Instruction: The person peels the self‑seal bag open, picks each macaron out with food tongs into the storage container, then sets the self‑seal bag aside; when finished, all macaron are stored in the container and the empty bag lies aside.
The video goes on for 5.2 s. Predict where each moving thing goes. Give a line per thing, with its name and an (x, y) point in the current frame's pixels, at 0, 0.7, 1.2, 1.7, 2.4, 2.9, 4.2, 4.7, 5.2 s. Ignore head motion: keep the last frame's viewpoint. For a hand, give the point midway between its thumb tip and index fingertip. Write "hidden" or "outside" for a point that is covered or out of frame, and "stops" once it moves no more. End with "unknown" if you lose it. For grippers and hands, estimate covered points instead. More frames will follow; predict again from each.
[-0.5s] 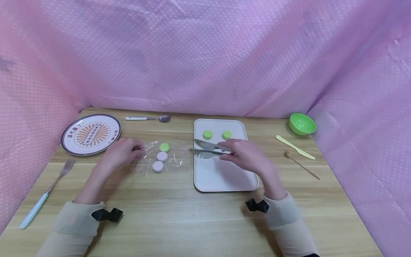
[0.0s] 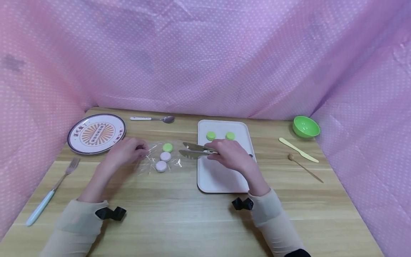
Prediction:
metal food tongs: (199, 150) (185, 155) (184, 155) (192, 152) (192, 155) (198, 152) (249, 152) stops
pink macaron: (166, 156) (166, 156) (167, 156) (177, 153) (178, 156) (182, 153) (230, 151) stops
right hand: (204, 155) (192, 161) (190, 162) (197, 159) (199, 160) (204, 158) (254, 157) stops

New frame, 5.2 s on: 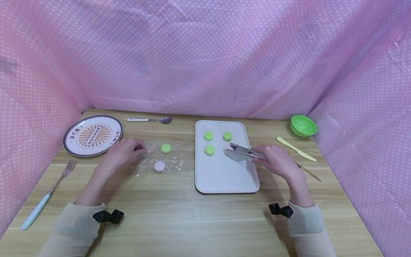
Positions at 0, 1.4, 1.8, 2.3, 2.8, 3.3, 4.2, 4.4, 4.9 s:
metal food tongs: (246, 152) (192, 150) (185, 148) (182, 146) (183, 147) (187, 150) (192, 147) (208, 146) (236, 158)
green macaron: (166, 148) (166, 148) (166, 148) (166, 145) (167, 147) (171, 150) (175, 147) (191, 144) (217, 156)
right hand: (250, 157) (197, 157) (191, 154) (188, 153) (190, 154) (193, 157) (197, 154) (212, 151) (242, 163)

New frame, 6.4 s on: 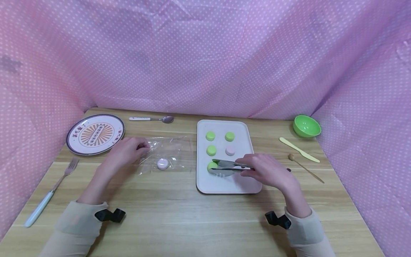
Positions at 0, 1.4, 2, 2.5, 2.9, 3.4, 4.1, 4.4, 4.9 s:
metal food tongs: (232, 166) (205, 148) (186, 158) (182, 161) (184, 159) (186, 157) (186, 157) (193, 155) (195, 154)
pink macaron: (162, 163) (162, 163) (162, 163) (162, 163) (167, 160) (166, 161) (169, 159) (177, 155) (180, 154)
right hand: (238, 173) (210, 153) (193, 163) (191, 167) (192, 165) (195, 164) (194, 165) (200, 161) (203, 161)

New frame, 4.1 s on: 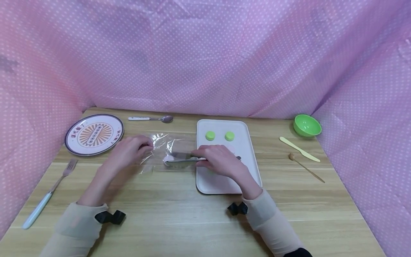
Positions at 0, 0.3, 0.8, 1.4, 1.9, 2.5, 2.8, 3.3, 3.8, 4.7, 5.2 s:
metal food tongs: (186, 157) (192, 155) (195, 154) (196, 153) (238, 148) (253, 164) (252, 165) (252, 166) (252, 166) (262, 150) (272, 154)
pink macaron: (168, 159) (176, 155) (179, 154) (179, 154) (219, 144) (232, 163) (232, 165) stops
right hand: (194, 165) (200, 161) (203, 162) (203, 161) (242, 153) (261, 168) (258, 170) (258, 170) (258, 170) (266, 158) (272, 156)

